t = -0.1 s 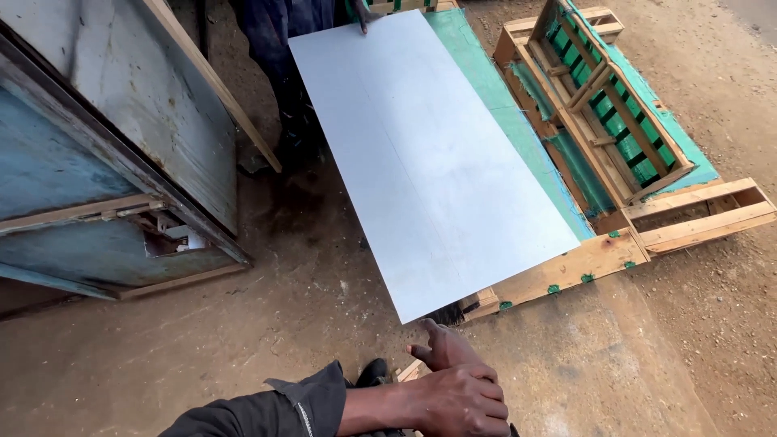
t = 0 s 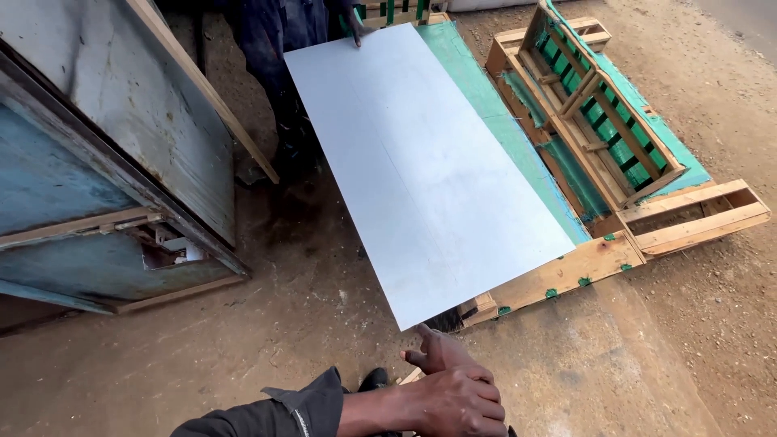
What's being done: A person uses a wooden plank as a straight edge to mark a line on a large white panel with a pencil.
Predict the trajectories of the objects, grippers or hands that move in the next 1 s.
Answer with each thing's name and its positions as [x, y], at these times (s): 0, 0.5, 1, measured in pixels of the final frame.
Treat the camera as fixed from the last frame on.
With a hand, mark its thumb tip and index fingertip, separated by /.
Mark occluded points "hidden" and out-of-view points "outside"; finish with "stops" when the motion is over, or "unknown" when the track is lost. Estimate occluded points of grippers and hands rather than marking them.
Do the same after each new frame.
left hand: [504, 431]/[491, 431] outside/[494, 435] outside

